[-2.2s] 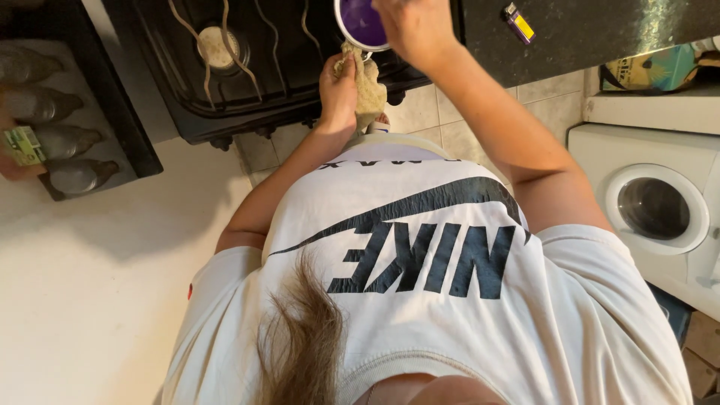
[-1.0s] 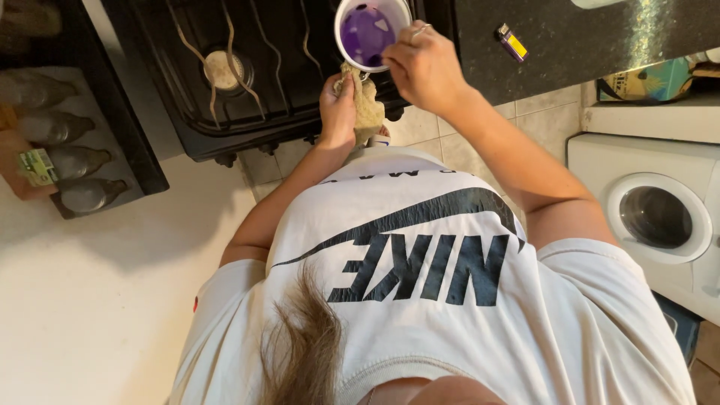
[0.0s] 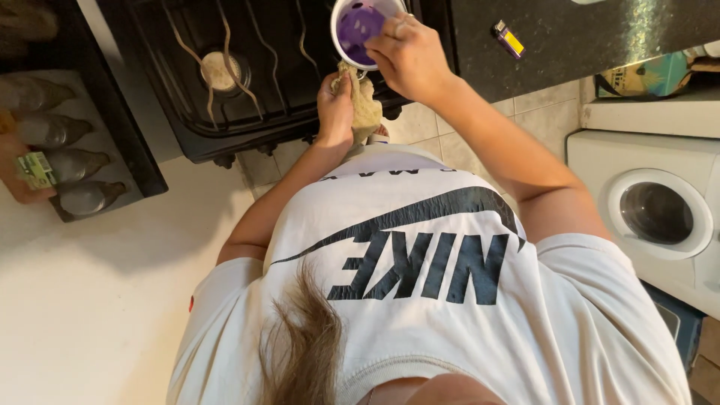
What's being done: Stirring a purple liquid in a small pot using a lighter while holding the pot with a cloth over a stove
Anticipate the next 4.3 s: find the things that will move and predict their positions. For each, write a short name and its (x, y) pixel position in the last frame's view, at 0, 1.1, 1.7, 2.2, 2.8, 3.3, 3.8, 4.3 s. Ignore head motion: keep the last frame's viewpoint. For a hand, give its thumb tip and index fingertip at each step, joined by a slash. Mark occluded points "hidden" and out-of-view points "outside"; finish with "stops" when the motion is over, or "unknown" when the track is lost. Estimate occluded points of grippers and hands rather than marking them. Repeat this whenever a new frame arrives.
black-handled metal spoon: (362, 47) hidden (380, 30) hidden hidden hidden (377, 44) hidden
right hand: (371, 44)/(369, 40) (360, 39)/(367, 39) (383, 32)/(390, 33) (379, 18)/(386, 18) (360, 38)/(368, 35) (365, 52)/(367, 48) (378, 46)/(384, 45) (384, 43)/(389, 43)

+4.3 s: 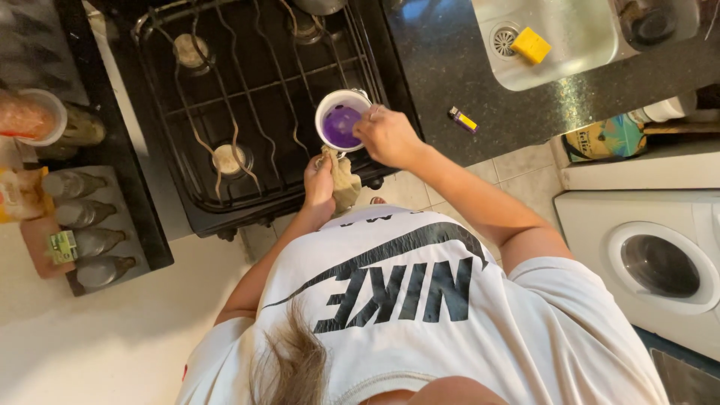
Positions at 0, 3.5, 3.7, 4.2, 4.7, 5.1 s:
small white enamel pot: (343, 120) (347, 150) (348, 150) (348, 140) stops

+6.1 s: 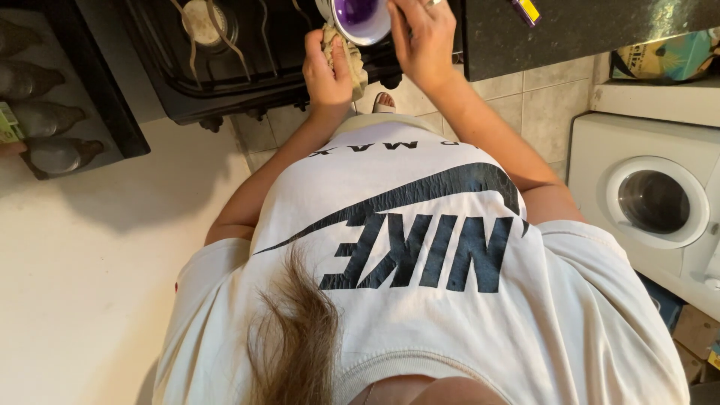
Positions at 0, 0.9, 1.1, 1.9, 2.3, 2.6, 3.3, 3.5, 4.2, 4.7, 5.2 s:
black-handled metal spoon: hidden hidden (370, 14) (365, 14) outside (370, 10) (368, 14) outside outside (369, 13) (375, 5)
right hand: (392, 4)/(389, 0) outside (386, 11)/(382, 9) (383, 12)/(376, 8) outside (387, 6)/(378, 5) (386, 9)/(379, 7) outside outside (387, 8)/(380, 6) (388, 4)/(389, 4)

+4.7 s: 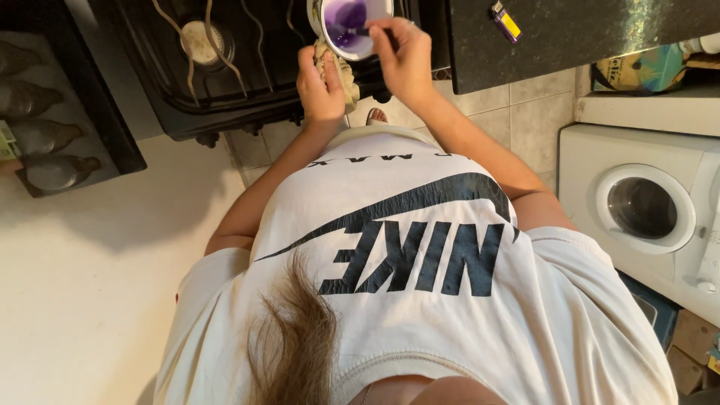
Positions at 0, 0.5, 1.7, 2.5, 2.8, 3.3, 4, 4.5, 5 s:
black-handled metal spoon: (358, 32) (363, 24) (367, 1) (368, 3) (360, 29) (364, 21) (363, 22) (366, 17) (370, 13)
right hand: (374, 27)/(368, 25) (376, 23)/(376, 23) (372, 10)/(371, 4) (378, 10)/(376, 3) (378, 20)/(374, 21) (379, 18)/(379, 18) (376, 18)/(377, 19) (382, 7)/(379, 2) (388, 4)/(391, 22)

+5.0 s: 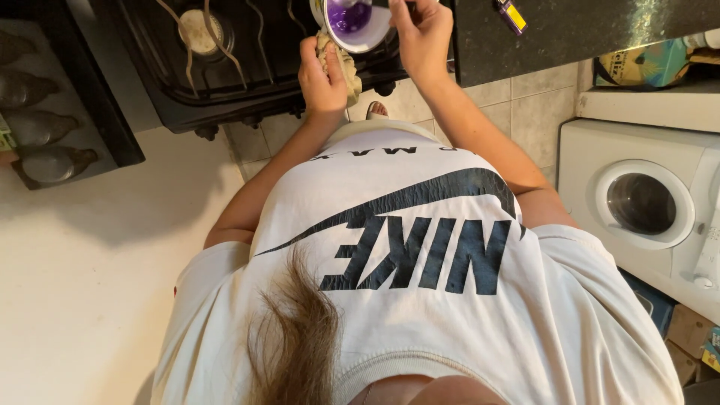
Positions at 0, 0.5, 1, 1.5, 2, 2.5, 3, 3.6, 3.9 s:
black-handled metal spoon: (374, 3) (367, 24) (362, 24) (359, 25) (357, 26) (357, 26) (357, 25) (360, 27) (362, 28)
right hand: outside/(395, 13) (382, 11)/(378, 16) (373, 26)/(373, 23) (383, 6)/outside (372, 24)/(368, 22) outside/(390, 9) (370, 26)/(366, 22) outside/(392, 7) (376, 25)/(372, 24)

